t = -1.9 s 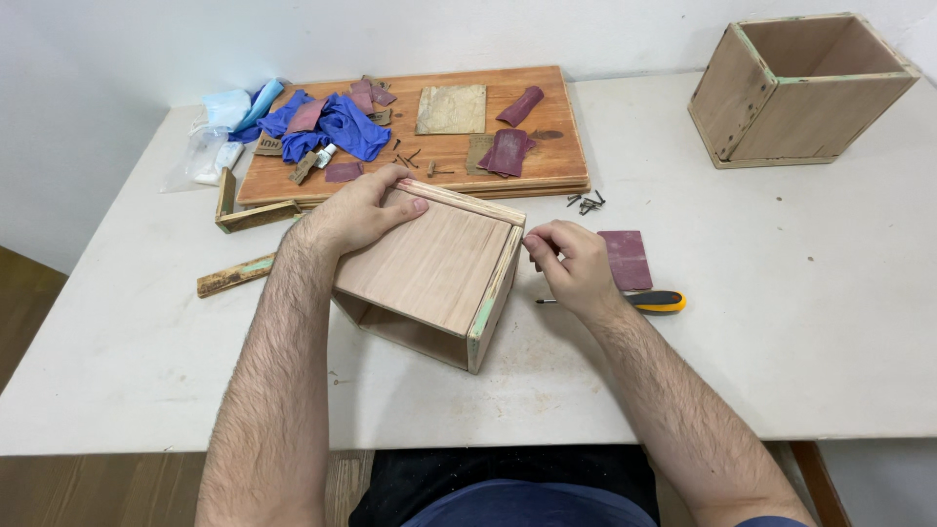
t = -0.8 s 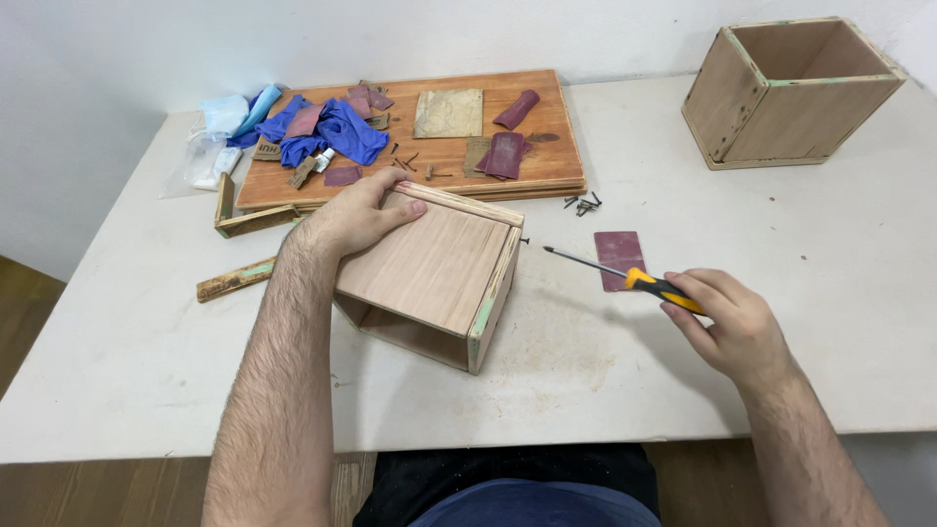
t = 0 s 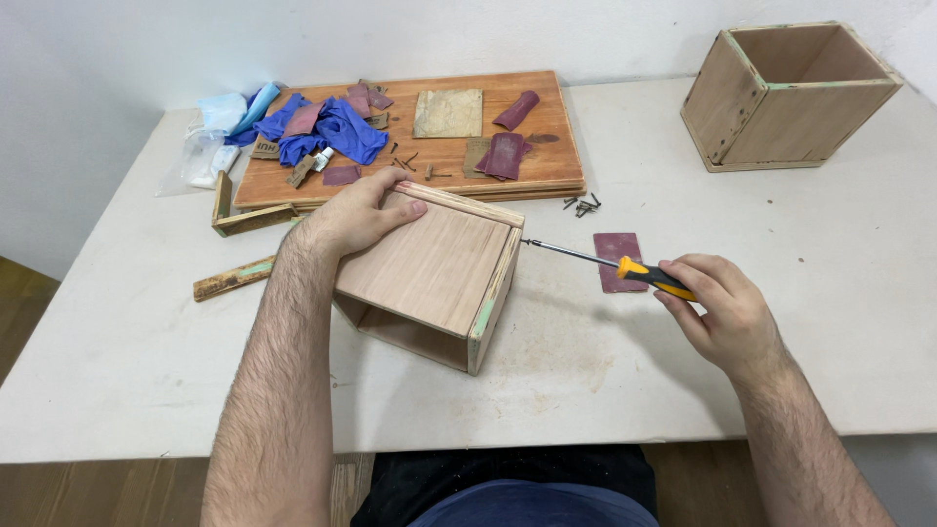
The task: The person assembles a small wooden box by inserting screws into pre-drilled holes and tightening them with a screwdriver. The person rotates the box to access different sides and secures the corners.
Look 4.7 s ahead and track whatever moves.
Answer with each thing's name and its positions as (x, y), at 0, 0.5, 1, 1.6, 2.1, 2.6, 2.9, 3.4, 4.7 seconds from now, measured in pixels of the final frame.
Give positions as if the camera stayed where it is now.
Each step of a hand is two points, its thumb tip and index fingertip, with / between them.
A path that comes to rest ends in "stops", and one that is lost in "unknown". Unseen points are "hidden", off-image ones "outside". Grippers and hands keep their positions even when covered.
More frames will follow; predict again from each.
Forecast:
right hand: (662, 290)/(667, 264) (662, 286)/(668, 274) (670, 282)/(674, 272) (655, 285)/(661, 269) (661, 285)/(667, 270) (661, 286)/(667, 269) (659, 285)/(662, 255) (681, 294)/(694, 266) (694, 279)/(677, 282)

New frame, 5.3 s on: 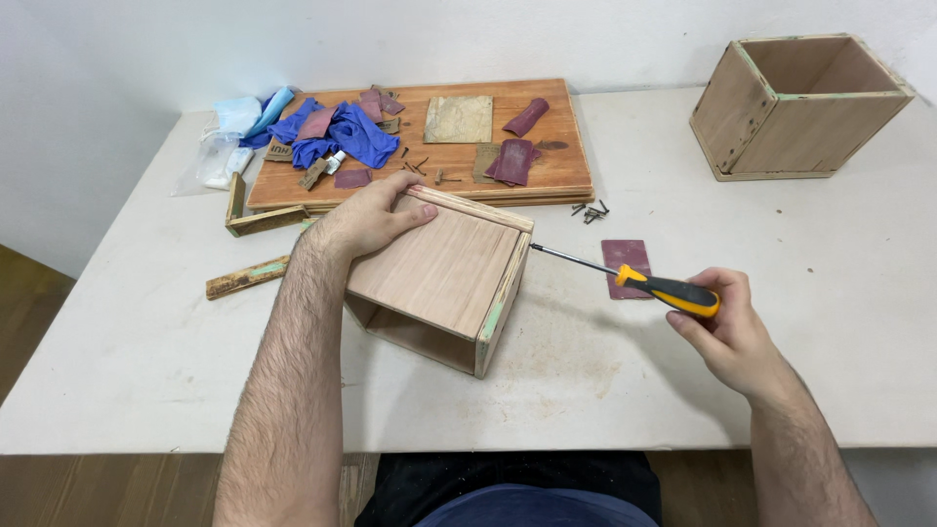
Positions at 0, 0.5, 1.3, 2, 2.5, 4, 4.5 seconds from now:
open plywood box with green-marked edges: (439, 280) (438, 280) (439, 279) (439, 280) (439, 280) (445, 295) (465, 311)
yellow and black screwdriver: (631, 278) (628, 277) (628, 270) (628, 271) (626, 280) (610, 309) (627, 326)
left hand: (433, 211)/(425, 184) (432, 210)/(423, 183) (432, 210)/(422, 183) (432, 211)/(425, 187) (434, 210)/(424, 185) (431, 230)/(408, 214) (384, 259)/(392, 237)
right hand: (678, 318)/(696, 287) (680, 317)/(700, 286) (679, 304)/(702, 272) (671, 304)/(688, 270) (654, 314)/(669, 286) (632, 329)/(646, 311) (561, 389)/(580, 349)

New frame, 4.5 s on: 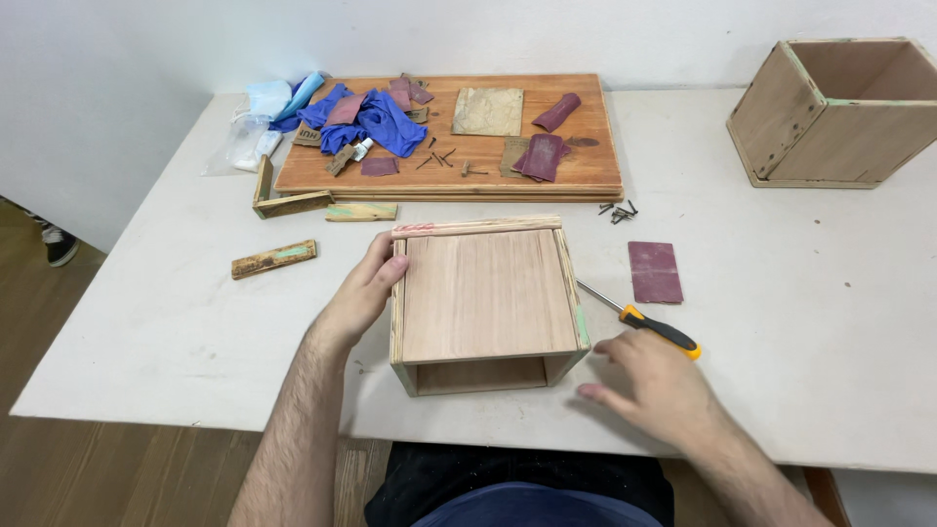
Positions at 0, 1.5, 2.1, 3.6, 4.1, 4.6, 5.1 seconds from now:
open plywood box with green-marked edges: (485, 305) (462, 290) (459, 280) (470, 277) stops
left hand: (407, 248)/(415, 227) (383, 336)/(413, 402) (361, 335)/(373, 362) (554, 272)/(556, 256) stops
right hand: (577, 389)/(597, 351) (444, 299)/(451, 265) (497, 324)/(516, 301) (543, 300)/(562, 260) (552, 300)/(560, 271) (633, 230)/(623, 216) (624, 225)/(621, 225)

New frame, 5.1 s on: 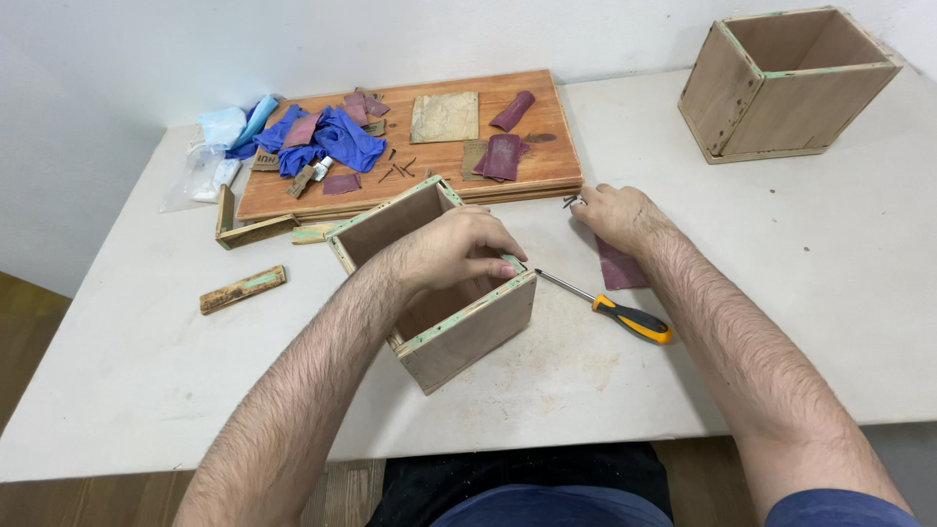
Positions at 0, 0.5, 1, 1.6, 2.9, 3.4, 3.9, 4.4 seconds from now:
open plywood box with green-marked edges: (435, 284) (434, 283) (430, 286) (470, 297) (511, 291) (490, 288) stops
left hand: (519, 274)/(524, 258) (522, 289)/(534, 270) (489, 348)/(464, 333) (436, 406)/(429, 410) (478, 394)/(480, 351) (436, 378)/(468, 323) (487, 352)/(486, 341) (483, 352)/(482, 329)
right hand: (589, 214)/(585, 215) (577, 231)/(582, 214) (552, 299)/(554, 283) (565, 386)/(556, 329) (583, 333)/(579, 309) (554, 300)/(547, 282) (556, 311)/(549, 283) (558, 313)/(552, 280)

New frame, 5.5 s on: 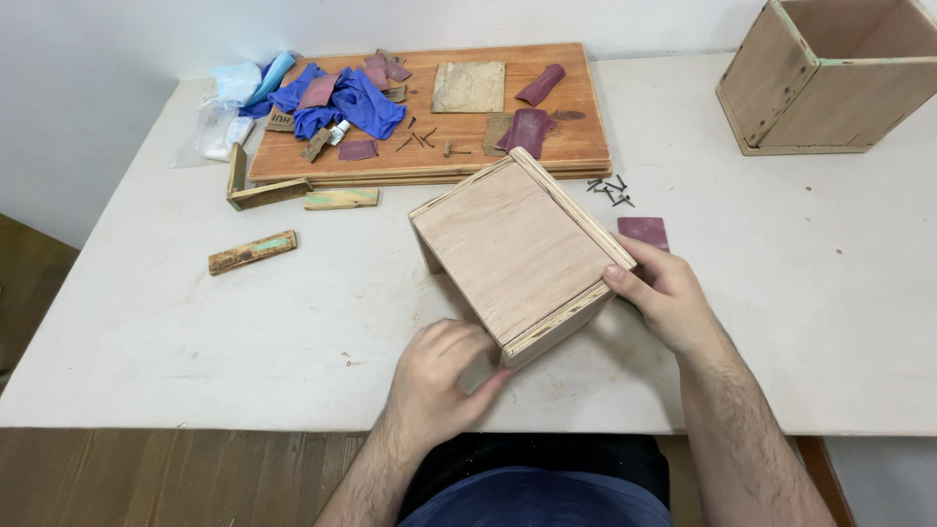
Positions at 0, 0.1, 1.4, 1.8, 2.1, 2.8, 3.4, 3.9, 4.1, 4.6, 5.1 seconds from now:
open plywood box with green-marked edges: (518, 258) (519, 256) (518, 261) (520, 259) (527, 258) (524, 252) (464, 288) (464, 295) stops
small dark screw: hidden hidden hidden hidden hidden (631, 174) (611, 302) (592, 314) (591, 323) stops
left hand: (512, 372)/(498, 358) (520, 375)/(494, 356) (509, 313)/(525, 284) (521, 312)/(532, 292) (505, 332)/(501, 324) (527, 336)/(502, 340) (515, 333)/(515, 333) (521, 334)/(523, 340) (526, 337)/(525, 343) (551, 309)/(545, 276) (557, 303)/(535, 274)
right hand: (608, 270)/(594, 233) (608, 269)/(595, 233) (554, 340)/(542, 307) (642, 284)/(638, 246) (641, 213)/(644, 190) (638, 184)/(634, 177) (624, 318)/(633, 314) (597, 327)/(601, 327) (595, 332)/(597, 330) (588, 331)/(585, 311) (574, 343)/(588, 313)

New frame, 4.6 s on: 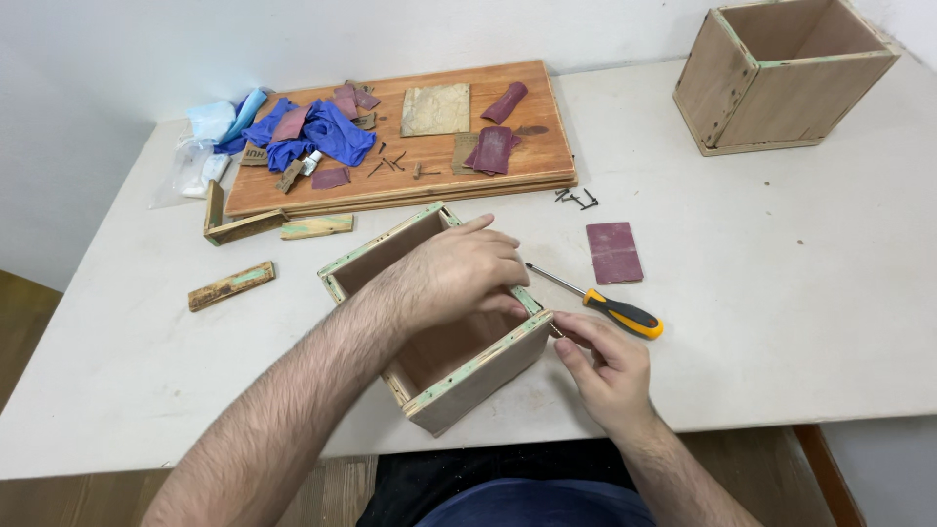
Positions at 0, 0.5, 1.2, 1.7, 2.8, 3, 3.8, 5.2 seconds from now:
small dark screw: (556, 331) (557, 330) (557, 328) (558, 325) (562, 324) (562, 327) (566, 323) (563, 313)
left hand: (522, 317)/(516, 286) (530, 311)/(507, 284) (532, 304)/(507, 279) stops

